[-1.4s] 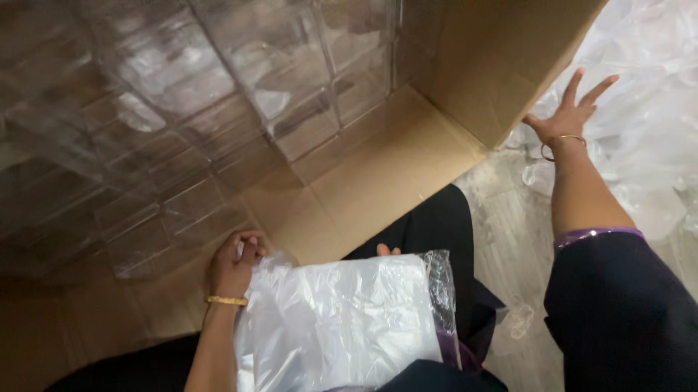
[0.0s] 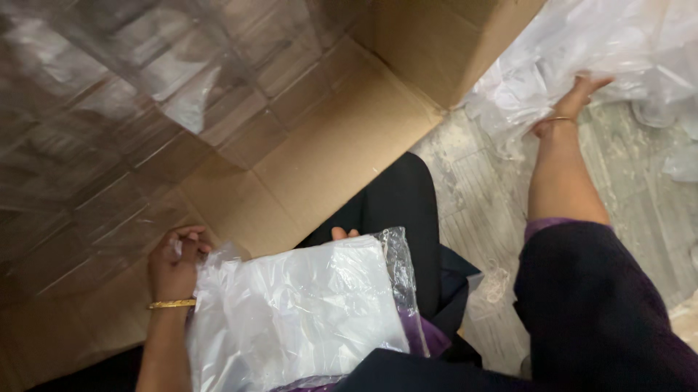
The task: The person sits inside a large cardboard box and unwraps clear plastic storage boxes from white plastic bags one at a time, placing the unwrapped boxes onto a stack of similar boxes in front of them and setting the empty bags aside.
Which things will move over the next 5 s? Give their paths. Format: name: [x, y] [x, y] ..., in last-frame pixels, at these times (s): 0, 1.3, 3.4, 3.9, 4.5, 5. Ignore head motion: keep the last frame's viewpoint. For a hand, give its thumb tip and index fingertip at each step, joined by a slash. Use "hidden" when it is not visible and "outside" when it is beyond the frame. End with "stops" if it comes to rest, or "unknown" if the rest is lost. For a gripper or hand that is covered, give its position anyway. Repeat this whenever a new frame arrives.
white plastic bag: [224, 316] [262, 287] [219, 279] [230, 289] [189, 288] [220, 284]
pile of white plastic bags: [594, 60] [384, 295] stops
clear plastic storage box: hidden hidden hidden hidden [79, 115] [163, 135]
left hand: [194, 234]/[200, 231] [234, 203]/[235, 200] [168, 203]/[128, 188] [191, 201]/[158, 179] [97, 219]/[105, 217] [173, 195]/[159, 165]
right hand: [599, 53]/[606, 59] [512, 86]/[554, 52] unknown

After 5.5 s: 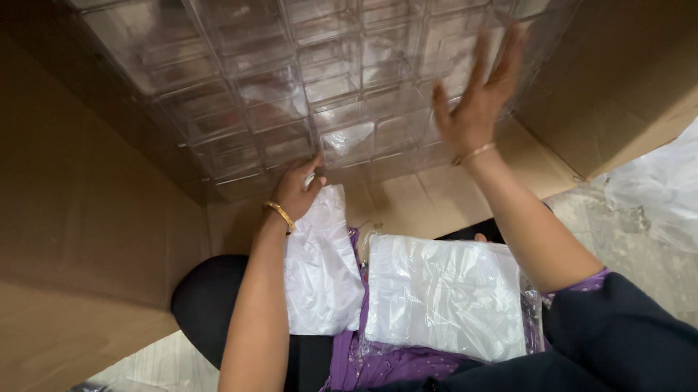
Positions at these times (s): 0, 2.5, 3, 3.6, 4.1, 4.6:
white plastic bag: [322, 267] [321, 265] [320, 266] [318, 253] [325, 268] [319, 267]
clear plastic storage box: hidden hidden hidden [411, 73] [322, 149] [284, 132]
left hand: [323, 181]/[321, 153] [317, 178]/[315, 151] [316, 182]/[313, 153] [292, 163]/[287, 139] [311, 180]/[297, 125] [238, 155]/[282, 118]

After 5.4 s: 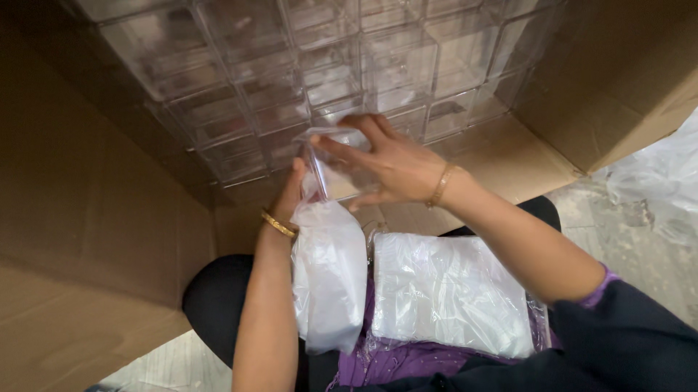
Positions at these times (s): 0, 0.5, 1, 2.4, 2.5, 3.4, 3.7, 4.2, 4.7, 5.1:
clear plastic storage box: [336, 163] [334, 161] [349, 171] [351, 176] [351, 176] [351, 178] [361, 196] [364, 196] [348, 92] [335, 78]
left hand: [295, 161]/[322, 156] [286, 157]/[319, 139] [320, 171]/[327, 150] [321, 172]/[332, 152] [321, 174]/[334, 156] [325, 180]/[332, 144] [356, 198]/[359, 155] [360, 207]/[362, 160] [330, 201]/[325, 201] [331, 217]/[333, 205]
right hand: [350, 210]/[316, 140] [383, 201]/[360, 112] [368, 213]/[348, 126] [369, 223]/[348, 136] [369, 225]/[348, 138] [365, 220]/[358, 145] [373, 188]/[367, 158] [370, 191]/[363, 156] [343, 131]/[338, 79] [438, 177]/[434, 147]

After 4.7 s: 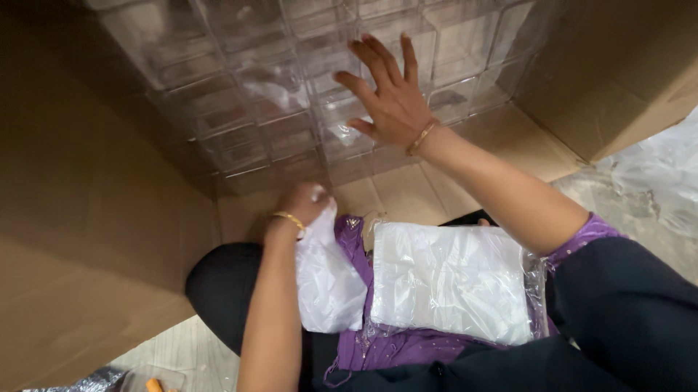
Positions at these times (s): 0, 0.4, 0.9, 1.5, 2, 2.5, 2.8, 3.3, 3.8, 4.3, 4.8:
white plastic bag: [326, 272] [330, 278] [334, 257] [341, 255] [355, 251] [370, 252] [362, 261] [324, 271] [305, 229] [326, 208] [328, 209]
clear plastic storage box: [344, 85] [331, 74] stops
left hand: [332, 195]/[327, 194] [333, 211]/[335, 199] [331, 199]/[330, 193] [335, 204]/[331, 198] [346, 202]/[339, 196] [359, 200]/[350, 193] [354, 207]/[345, 199] [330, 210]/[320, 202] [286, 133]/[279, 111] [294, 126]/[296, 100] [315, 122]/[302, 102]
right hand: [342, 124]/[335, 72] [439, 169]/[434, 139] [421, 206]/[399, 173] [417, 217]/[399, 177] [420, 215]/[400, 171] [430, 228]/[415, 175] [425, 228]/[414, 180] [416, 189]/[410, 184] [497, 46]/[526, 11] [492, 17]/outside outside

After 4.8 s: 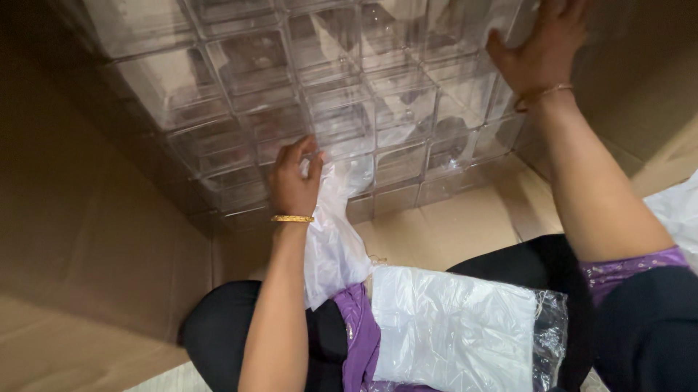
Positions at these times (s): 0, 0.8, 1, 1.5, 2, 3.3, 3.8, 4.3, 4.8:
white plastic bag: [333, 240] [334, 241] [331, 243] [360, 272] [360, 278] [360, 303] [361, 305] [329, 297] [350, 316]
clear plastic storage box: hidden hidden hidden [396, 156] [394, 187] [394, 201] [396, 204] [422, 222] [407, 245]
left hand: [322, 155]/[310, 136] [326, 158]/[315, 139] [324, 158]/[311, 138] [369, 204]/[368, 170] [359, 187]/[369, 173] [366, 182]/[371, 176] [373, 186]/[369, 178] [356, 215]/[346, 205] [397, 229]/[400, 212]

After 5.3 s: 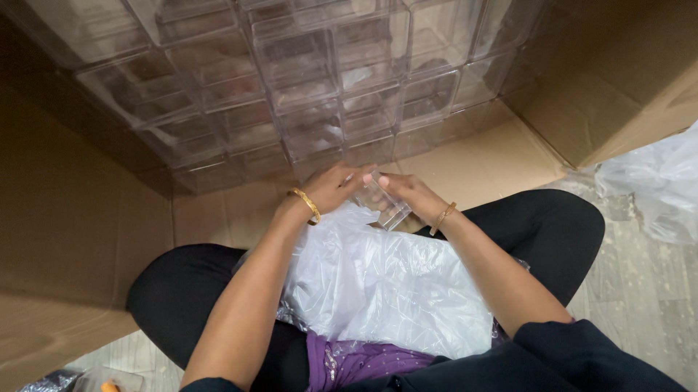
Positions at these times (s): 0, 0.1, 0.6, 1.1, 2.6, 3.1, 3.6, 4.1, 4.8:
white plastic bag: [327, 270] [326, 271] [326, 267] [327, 262] [336, 223] [335, 224] [337, 228] [348, 218] [350, 220]
clear plastic storage box: [383, 199] [382, 200] [383, 197] [374, 176] [392, 123] outside hidden hidden hidden
left hand: [370, 179]/[375, 166] [370, 178]/[374, 168] [374, 181]/[374, 157] [350, 153]/[354, 144] [341, 131]/[332, 102] [310, 112]/[322, 101] [330, 123]/[335, 104] [343, 148]/[345, 128] [348, 142]/[338, 139]
right hand: [384, 180]/[371, 185] [382, 182]/[369, 182] [385, 187]/[373, 165] [379, 208]/[389, 145] [410, 167]/[435, 104] [408, 7]/outside [352, 188]/[351, 150] [380, 161]/[377, 153] [380, 149]/[376, 149]

